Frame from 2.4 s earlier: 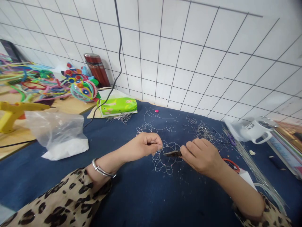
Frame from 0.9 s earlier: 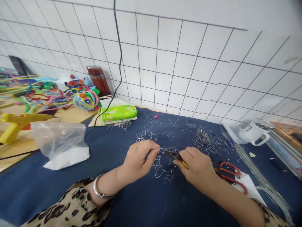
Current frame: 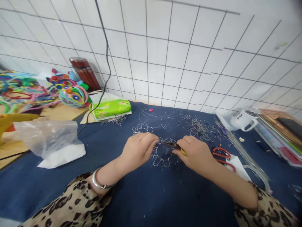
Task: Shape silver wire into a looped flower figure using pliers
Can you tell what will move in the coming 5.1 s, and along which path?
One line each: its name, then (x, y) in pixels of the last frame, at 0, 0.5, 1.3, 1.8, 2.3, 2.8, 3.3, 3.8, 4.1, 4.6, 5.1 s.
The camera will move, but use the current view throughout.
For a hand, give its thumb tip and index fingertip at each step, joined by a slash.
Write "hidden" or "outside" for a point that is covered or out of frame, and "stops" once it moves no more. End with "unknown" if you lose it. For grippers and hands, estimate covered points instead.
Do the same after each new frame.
yellow-handled pliers: (176, 146) (201, 151) (180, 130) (182, 129) (179, 132) (180, 133) (184, 130) (184, 131) (184, 131) (185, 131) (186, 129)
silver wire flower: (162, 153) (167, 155) (166, 146) (164, 147) (163, 151) (164, 150) (166, 144) (166, 142) (167, 142) (170, 141) (171, 140)
left hand: (155, 143)/(157, 142) (166, 142)/(168, 143) (177, 132)/(178, 132) (162, 131)/(162, 132) (162, 142)/(162, 141) (161, 142)/(158, 142) (163, 137)/(162, 135) (164, 136)/(165, 134) (164, 136)/(165, 134) (166, 137)/(166, 132) (166, 141)/(165, 135)
right hand: (176, 151)/(181, 150) (198, 154)/(199, 154) (177, 136)/(178, 136) (178, 134)/(179, 134) (175, 138)/(175, 138) (175, 138)/(176, 139) (179, 134)/(179, 134) (179, 135)/(178, 135) (179, 135)/(179, 135) (180, 135)/(179, 134) (181, 134)/(181, 134)

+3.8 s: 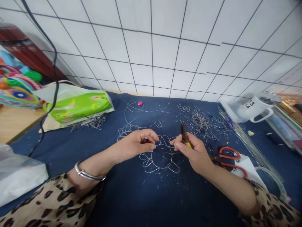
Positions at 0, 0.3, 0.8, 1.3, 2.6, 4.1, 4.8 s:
yellow-handled pliers: (185, 137) (185, 138) (186, 138) (189, 136) (188, 137) (188, 138) (187, 143)
silver wire flower: (160, 156) (161, 156) (165, 155) (166, 154) (164, 155) (167, 156) (165, 161)
left hand: (157, 147)/(159, 142) (157, 146)/(159, 141) (159, 148)/(159, 139) (160, 155)/(158, 146) (156, 144)/(157, 150) (159, 153)/(160, 149) (161, 159)/(160, 154)
right hand: (178, 143)/(177, 142) (178, 144)/(178, 143) (180, 145)/(178, 144) (181, 144)/(181, 144) (181, 144)/(180, 144) (181, 146)/(179, 145) (179, 151)/(179, 150)

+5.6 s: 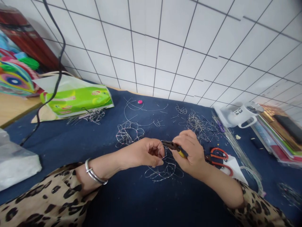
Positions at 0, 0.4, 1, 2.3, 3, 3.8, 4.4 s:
yellow-handled pliers: (177, 148) (173, 150) (172, 153) (175, 147) (184, 140) (178, 147) (173, 150)
silver wire flower: (164, 166) (161, 168) (160, 169) (163, 166) (161, 156) (157, 158) (158, 161)
left hand: (163, 164)/(163, 157) (163, 164)/(161, 155) (162, 164)/(161, 154) (164, 150)/(165, 151) (159, 139)/(157, 142) (160, 141)/(158, 144) (160, 143)/(159, 146)
right hand: (174, 150)/(172, 147) (171, 151)/(169, 149) (170, 154)/(167, 152) (170, 150)/(169, 149) (185, 143)/(182, 140) (181, 148)/(177, 146) (179, 151)/(175, 149)

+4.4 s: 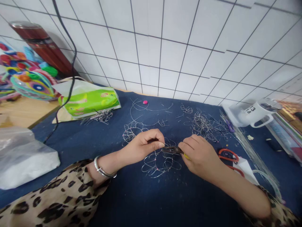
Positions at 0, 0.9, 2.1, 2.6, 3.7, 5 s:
right hand: (184, 152)/(179, 149) (185, 155)/(183, 155) (187, 157)/(184, 156) (188, 158)/(186, 160) (188, 156)/(185, 158) (184, 154)/(185, 154)

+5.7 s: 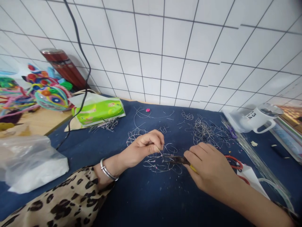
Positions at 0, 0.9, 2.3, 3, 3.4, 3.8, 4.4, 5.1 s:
yellow-handled pliers: (183, 161) (181, 160) (182, 157) (185, 148) (183, 151) (185, 149) (185, 151) (182, 150)
silver wire flower: (163, 160) (162, 160) (164, 159) (166, 161) (167, 162) (168, 163) (168, 170) (171, 177)
left hand: (160, 148)/(159, 150) (160, 144)/(157, 146) (163, 147)/(161, 150) (165, 147)/(163, 151) (165, 150)/(164, 153) (165, 151)/(166, 151) (168, 156)/(171, 156) (168, 155)/(170, 156)
right hand: (188, 163)/(186, 161) (186, 163)/(185, 161) (187, 160)/(188, 159) (179, 158)/(179, 153) (177, 160)/(176, 154) (179, 156)/(177, 152) (177, 161)/(179, 159) (175, 163)/(176, 158)

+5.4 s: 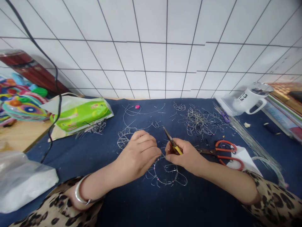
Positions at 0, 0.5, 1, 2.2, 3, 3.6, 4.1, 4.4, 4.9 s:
yellow-handled pliers: (174, 144) (172, 145) (172, 145) (172, 143) (178, 141) (178, 143) (180, 140) (178, 139) (174, 144)
silver wire flower: (165, 171) (162, 170) (162, 169) (162, 168) (165, 166) (170, 169) (171, 168) (167, 165) (170, 166)
left hand: (157, 153)/(162, 155) (155, 154)/(160, 155) (156, 153)/(160, 153) (154, 154)/(159, 155) (156, 156)/(157, 158) (160, 159)/(157, 161) (161, 158)/(162, 157) (158, 154)/(159, 155) (159, 156)/(161, 156)
right hand: (168, 158)/(169, 153) (167, 161)/(168, 155) (166, 161)/(166, 154) (166, 158)/(167, 150) (169, 152)/(171, 147) (170, 154)/(172, 152) (173, 155)/(173, 149) (172, 151)/(171, 144) (172, 157)/(168, 145)

